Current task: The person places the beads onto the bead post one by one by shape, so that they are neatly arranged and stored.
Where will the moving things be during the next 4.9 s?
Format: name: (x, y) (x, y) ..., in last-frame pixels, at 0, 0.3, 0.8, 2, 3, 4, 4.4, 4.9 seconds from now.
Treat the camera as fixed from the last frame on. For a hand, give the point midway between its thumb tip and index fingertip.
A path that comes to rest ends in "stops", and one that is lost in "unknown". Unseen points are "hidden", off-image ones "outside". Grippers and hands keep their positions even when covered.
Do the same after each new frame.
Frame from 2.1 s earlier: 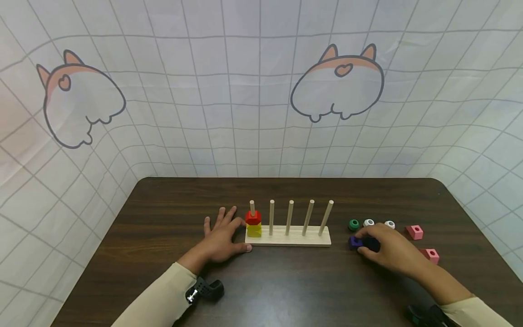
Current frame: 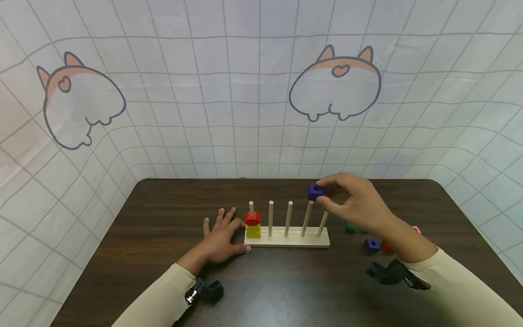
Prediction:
purple square bead: (315, 192) (304, 193) (290, 196) (273, 199) (271, 209) (271, 221) (271, 227) (271, 230)
right hand: (316, 194) (305, 195) (291, 197) (274, 201) (274, 205) (274, 217) (273, 223) (274, 226)

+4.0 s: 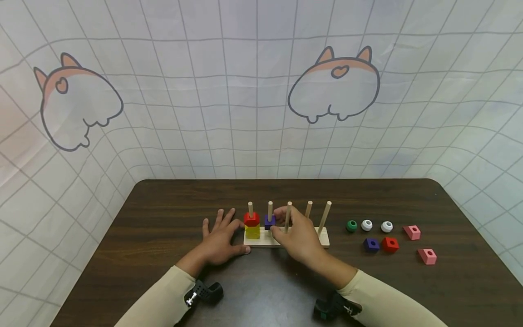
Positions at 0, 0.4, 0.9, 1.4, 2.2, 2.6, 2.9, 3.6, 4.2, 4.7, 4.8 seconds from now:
purple square bead: (270, 223) (270, 229) (270, 232) stops
purple square bead: (372, 244) (372, 244) (372, 244) (372, 244) (372, 244) (372, 244) (372, 244) (371, 245) (365, 236) (354, 217) (352, 212)
right hand: (272, 219) (272, 224) (273, 227) (273, 227) (303, 238) (332, 236) (349, 238) (365, 243) (360, 234) (350, 217) (349, 212)

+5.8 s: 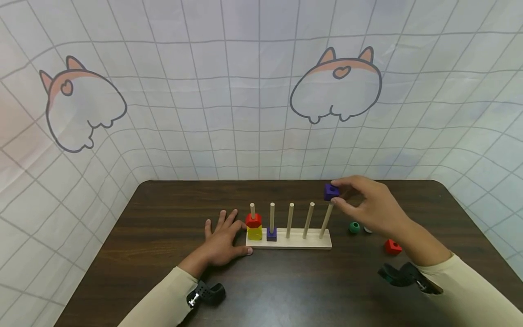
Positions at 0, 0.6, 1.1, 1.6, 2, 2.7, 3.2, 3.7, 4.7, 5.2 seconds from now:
purple square bead: (332, 193) (310, 193) (297, 196) (286, 198) (279, 200) (273, 200) (272, 205) (272, 209) (272, 218) (272, 224)
right hand: (330, 194) (310, 195) (297, 197) (287, 200) (279, 201) (274, 201) (272, 203) (273, 208) (274, 216) (275, 222)

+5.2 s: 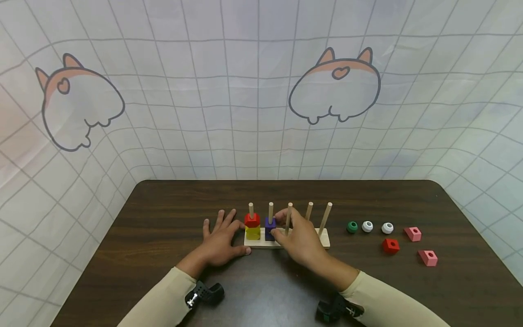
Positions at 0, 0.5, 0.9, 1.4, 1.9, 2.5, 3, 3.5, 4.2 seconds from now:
red square bead: (391, 245) (391, 245) (391, 245) (391, 245) (391, 245) (391, 245) (391, 245) (391, 248) (374, 234)
right hand: (273, 222) (274, 226) (275, 224) (291, 226) (317, 235) (354, 235) (376, 242) (383, 246) (367, 232)

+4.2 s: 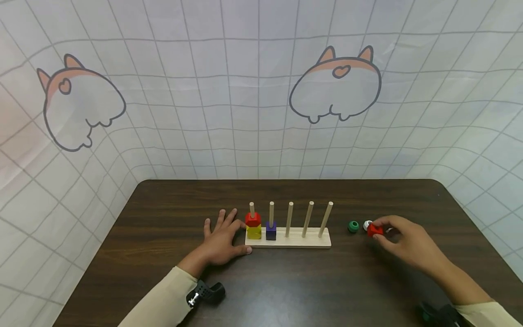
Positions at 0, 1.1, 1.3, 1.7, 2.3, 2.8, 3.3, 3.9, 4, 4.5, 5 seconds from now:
red square bead: (375, 231) (357, 208) (354, 203) (343, 196) (328, 192) (313, 194) (301, 194) (287, 195) (285, 196) (275, 198) (272, 197)
right hand: (369, 230) (352, 210) (350, 205) (336, 197) (324, 195) (309, 195) (297, 195) (284, 196) (282, 197) (273, 198) (270, 198)

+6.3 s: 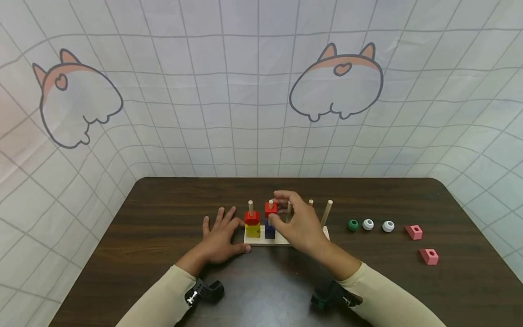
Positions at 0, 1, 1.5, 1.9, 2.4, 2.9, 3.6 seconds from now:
red square bead: (270, 210) (270, 221) stops
right hand: (271, 204) (272, 217) (276, 214) (293, 220) (330, 222) (353, 221) (349, 225)

